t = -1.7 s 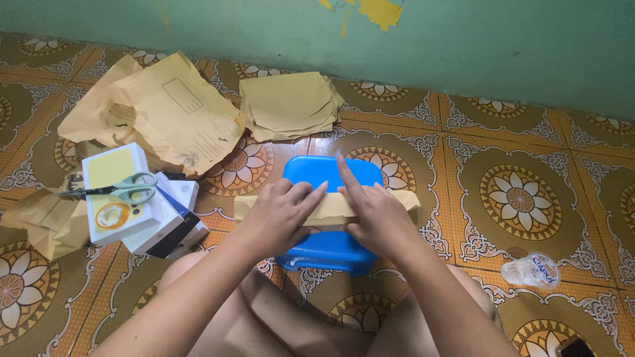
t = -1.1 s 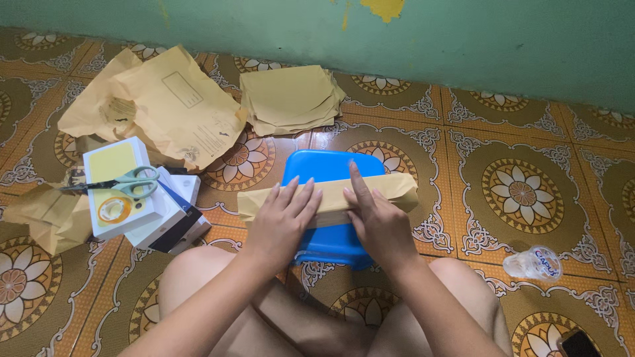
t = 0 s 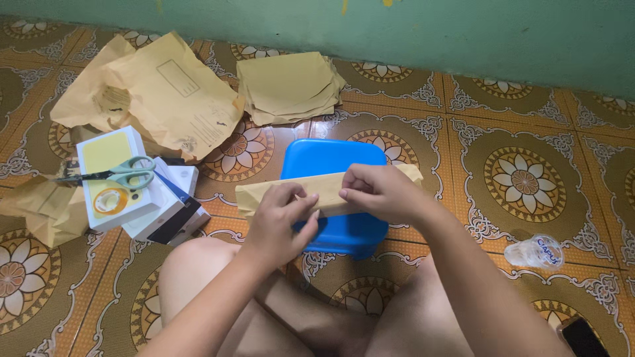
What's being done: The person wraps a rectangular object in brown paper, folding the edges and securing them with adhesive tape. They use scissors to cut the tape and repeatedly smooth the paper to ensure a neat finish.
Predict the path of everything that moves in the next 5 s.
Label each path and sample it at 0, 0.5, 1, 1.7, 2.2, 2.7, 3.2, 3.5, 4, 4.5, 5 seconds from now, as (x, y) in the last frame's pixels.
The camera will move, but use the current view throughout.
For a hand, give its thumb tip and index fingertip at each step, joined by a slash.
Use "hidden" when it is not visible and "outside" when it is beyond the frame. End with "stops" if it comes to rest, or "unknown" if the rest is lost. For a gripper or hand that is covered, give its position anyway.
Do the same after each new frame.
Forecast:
left hand: (315, 217)/(316, 198) (309, 201)/(307, 196) (316, 189)/(308, 192) (323, 194)/(307, 195) (319, 194)/(308, 193) (319, 194)/(307, 193) (319, 195)/(308, 193) (319, 195)/(310, 194) (321, 196)/(310, 194) (320, 197)/(309, 194) (327, 198)/(309, 197)
right hand: (342, 194)/(347, 194) (336, 187)/(340, 189) (335, 185)/(342, 188) (334, 186)/(340, 188) (333, 186)/(341, 189) (325, 201)/(344, 192) (340, 198)/(361, 188) (342, 213)/(330, 192) (361, 219)/(354, 191) (345, 224)/(336, 197) (348, 229)/(343, 199)

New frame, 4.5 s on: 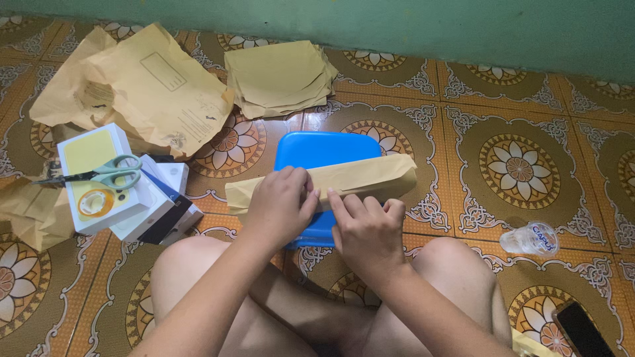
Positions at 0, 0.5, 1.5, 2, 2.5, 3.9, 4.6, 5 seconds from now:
box wrapped in brown paper: (322, 185) (321, 187) (320, 185) (327, 183) (329, 166) (323, 155) stops
left hand: (315, 193)/(304, 190) (322, 193)/(304, 192) (314, 227)/(304, 183) (333, 258)/(307, 189) (304, 229)/(302, 169) (311, 210)/(313, 172) (315, 205)/(313, 167) (301, 215)/(319, 181)
right hand: (341, 219)/(332, 192) (345, 224)/(338, 193) (349, 205)/(364, 191) (351, 195)/(350, 188) (372, 187)/(367, 174) (351, 205)/(343, 171) (346, 207)/(347, 168) (357, 216)/(345, 192)

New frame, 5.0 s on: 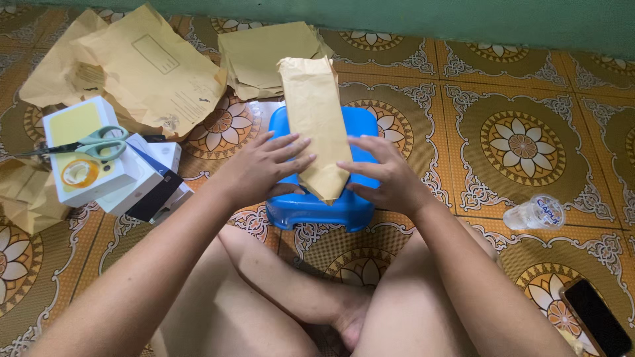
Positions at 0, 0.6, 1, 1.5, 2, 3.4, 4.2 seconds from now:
left hand: (296, 191)/(314, 156) (307, 178)/(330, 161) (308, 180)/(328, 159) (322, 182)/(326, 159) (321, 177)/(325, 158) stops
right hand: (353, 191)/(339, 165) (342, 181)/(334, 171) (350, 185)/(336, 169) (344, 178)/(341, 173) (335, 170)/(349, 160) (347, 175)/(343, 165) (336, 175)/(343, 167)

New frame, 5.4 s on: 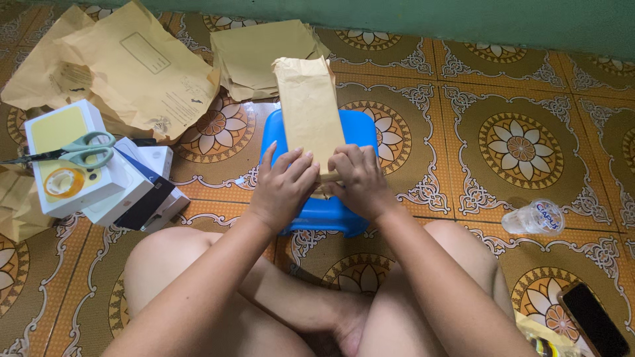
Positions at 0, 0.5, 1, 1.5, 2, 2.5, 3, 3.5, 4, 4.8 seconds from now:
box wrapped in brown paper: (311, 127) (310, 128) (312, 127) (310, 126) (310, 126) (308, 126) (300, 142) stops
small yellow adhesive tape roll: (65, 182) (65, 182) (65, 182) (65, 182) (65, 182) (65, 182) (65, 182) (65, 182) (104, 190) (130, 203)
left hand: (314, 183)/(315, 164) (313, 182)/(316, 163) (303, 185)/(311, 167) (305, 183)/(308, 166) (303, 186)/(308, 165) (295, 186)/(289, 157) (230, 200)/(215, 173) (112, 213)/(84, 193) (130, 198)/(80, 184) (153, 224)/(109, 179)
right hand: (327, 187)/(332, 164) (328, 180)/(333, 166) (337, 179)/(342, 173) (335, 179)/(340, 169) (341, 181)/(339, 166) (348, 179)/(345, 167) (264, 190)/(257, 172) (161, 220)/(146, 200) (153, 217)/(138, 194) (188, 204)/(176, 190)

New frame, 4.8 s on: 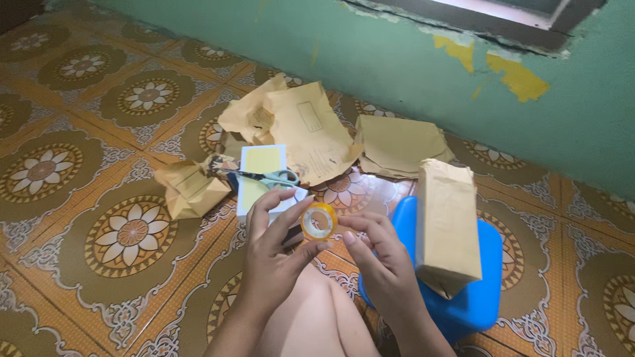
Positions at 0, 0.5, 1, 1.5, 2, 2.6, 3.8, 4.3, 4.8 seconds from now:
small yellow adhesive tape roll: (319, 221) (357, 232) (367, 236) (370, 238) (371, 250) (376, 250) (367, 243) stops
left hand: (327, 243)/(311, 200) (365, 262)/(346, 209) (364, 254)/(365, 217) (343, 235)/(339, 194) (353, 238)/(365, 218) (356, 248)/(369, 220) (355, 248)/(345, 237) (355, 242)/(344, 235) (356, 243)/(347, 238)
right hand: (349, 237)/(339, 222) (375, 253)/(357, 242) (372, 259)/(376, 241) (378, 263)/(378, 247) (373, 272)/(369, 257) (369, 270)/(388, 242) (361, 266)/(397, 247) (364, 263)/(389, 240) (363, 263)/(389, 238)

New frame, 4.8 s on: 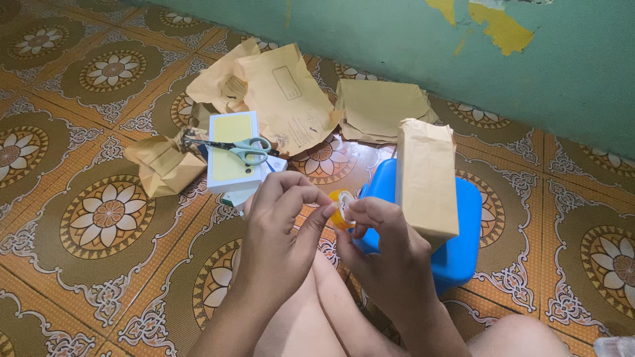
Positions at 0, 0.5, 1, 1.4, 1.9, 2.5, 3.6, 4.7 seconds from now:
small yellow adhesive tape roll: (341, 209) (342, 209) (335, 214) (330, 221) (335, 230) (353, 212) (347, 229) (338, 212)
left hand: (329, 210)/(320, 205) (325, 202)/(317, 197) (324, 209)/(334, 183) (321, 216)/(335, 188) (326, 223)/(337, 202) (337, 212)/(339, 184) (341, 229)/(339, 215) (327, 199)/(323, 197)
right hand: (339, 231)/(362, 203) (343, 229)/(367, 201) (338, 241)/(347, 191) (350, 229)/(347, 209) (353, 226)/(355, 219) (363, 211)/(368, 209) (353, 216)/(357, 216) (338, 237)/(348, 214)

